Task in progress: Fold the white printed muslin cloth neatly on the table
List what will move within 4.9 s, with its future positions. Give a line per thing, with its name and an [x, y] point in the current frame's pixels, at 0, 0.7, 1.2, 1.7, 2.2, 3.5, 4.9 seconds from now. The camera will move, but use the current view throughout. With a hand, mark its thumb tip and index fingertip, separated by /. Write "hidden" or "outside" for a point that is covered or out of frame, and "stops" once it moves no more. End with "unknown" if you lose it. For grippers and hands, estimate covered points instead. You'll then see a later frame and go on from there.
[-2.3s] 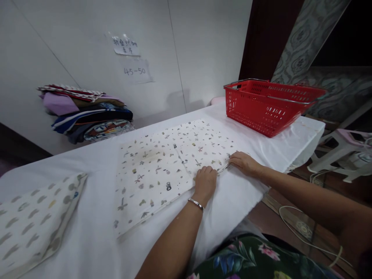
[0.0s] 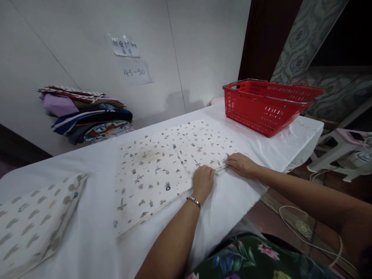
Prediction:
left hand: [213, 170]/[213, 174] [217, 176]/[217, 173] [212, 177]/[216, 174] [213, 175]/[218, 172] [223, 172]/[225, 171] [225, 175]/[226, 174] [210, 180]/[214, 174]
right hand: [228, 166]/[225, 165] [231, 168]/[228, 168] [233, 166]/[227, 165] [236, 166]/[229, 166] [246, 152]/[242, 151] [247, 155]/[248, 155] [228, 174]/[222, 163]

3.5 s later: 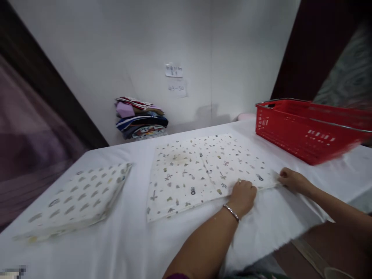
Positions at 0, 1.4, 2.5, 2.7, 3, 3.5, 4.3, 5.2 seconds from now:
left hand: [252, 193]/[253, 193] [234, 194]/[239, 189] [233, 192]/[237, 190] [233, 192]/[236, 192] [233, 192]/[235, 191] [222, 196]/[228, 192] [219, 200]/[221, 198] [215, 200]/[217, 199]
right hand: [279, 178]/[281, 178] [255, 193]/[248, 180] [245, 190]/[238, 190] [245, 191]/[239, 190] [240, 192]/[235, 189] [239, 190]/[237, 191] [237, 194]/[233, 191] [225, 196]/[222, 195]

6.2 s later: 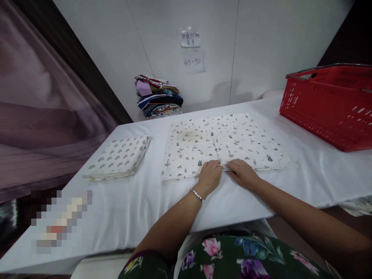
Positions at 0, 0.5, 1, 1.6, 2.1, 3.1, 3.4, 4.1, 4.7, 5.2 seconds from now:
left hand: [221, 170]/[222, 169] [221, 174]/[222, 174] [219, 174]/[219, 174] [216, 175]/[217, 174] [204, 176]/[206, 175] [206, 175]/[207, 175] [205, 177]/[207, 179] [206, 179]/[207, 179] [204, 176]/[207, 175] [203, 175]/[205, 175]
right hand: [228, 171]/[225, 169] [229, 172]/[224, 169] [227, 173]/[225, 172] [221, 174]/[220, 173] [221, 173]/[219, 172] [221, 173]/[219, 173] [221, 174]/[219, 173] [215, 175]/[212, 174] [214, 175]/[211, 174] [211, 176]/[208, 174]

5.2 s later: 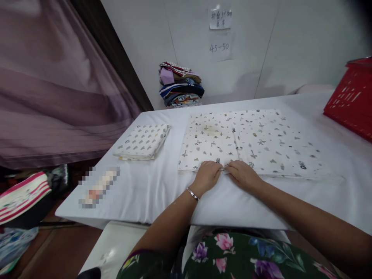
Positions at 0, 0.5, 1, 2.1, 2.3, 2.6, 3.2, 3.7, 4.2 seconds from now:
left hand: [220, 170]/[223, 170] [205, 172]/[209, 173] [207, 170]/[209, 170] [211, 171]/[213, 174] [210, 175]/[212, 178] [208, 177]/[211, 178] [209, 177]/[211, 176] [207, 176]/[209, 176] [197, 179]/[200, 172]
right hand: [229, 172]/[225, 170] [229, 172]/[225, 171] [229, 172]/[225, 171] [228, 172]/[226, 170] [228, 173]/[225, 171] [228, 175]/[224, 173] [218, 175]/[215, 173] [215, 177]/[214, 174] [212, 175]/[211, 175]

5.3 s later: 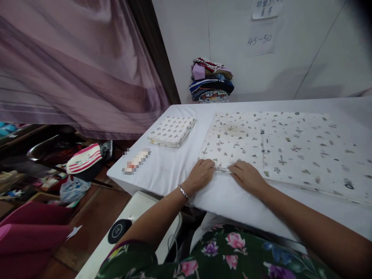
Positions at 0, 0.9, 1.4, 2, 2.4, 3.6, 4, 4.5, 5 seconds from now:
left hand: [212, 172]/[214, 172] [215, 172]/[217, 172] [215, 172]/[217, 172] [206, 169]/[209, 169] [195, 169]/[198, 168] [194, 166]/[196, 162] [191, 162]/[196, 157] [212, 160]/[214, 153] [215, 150]/[214, 142]
right hand: [232, 173]/[228, 170] [232, 174]/[227, 171] [232, 175]/[226, 173] [227, 176]/[223, 174] [229, 176]/[224, 174] [228, 175]/[222, 173] [228, 175]/[221, 173] [233, 178]/[227, 176] [287, 148]/[289, 139]

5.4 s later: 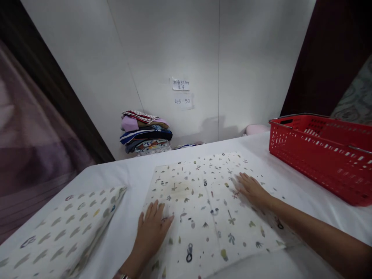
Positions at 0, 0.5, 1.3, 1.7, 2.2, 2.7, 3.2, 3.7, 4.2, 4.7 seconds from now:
left hand: [169, 217]/[163, 205] [170, 201]/[164, 192] [173, 172]/[166, 167] [173, 173]/[165, 168] [173, 172]/[166, 167] [173, 171]/[166, 166] [173, 171]/[166, 167] [173, 171]/[166, 167] [174, 171]/[167, 166] [195, 170]/[191, 167]
right hand: [236, 188]/[236, 177] [237, 174]/[239, 166] [228, 164]/[232, 158] [230, 163]/[232, 159] [258, 167]/[259, 168] [254, 173]/[257, 174] [255, 173]/[258, 172] [255, 173]/[259, 171] [269, 184]/[271, 185] [282, 188]/[284, 194]

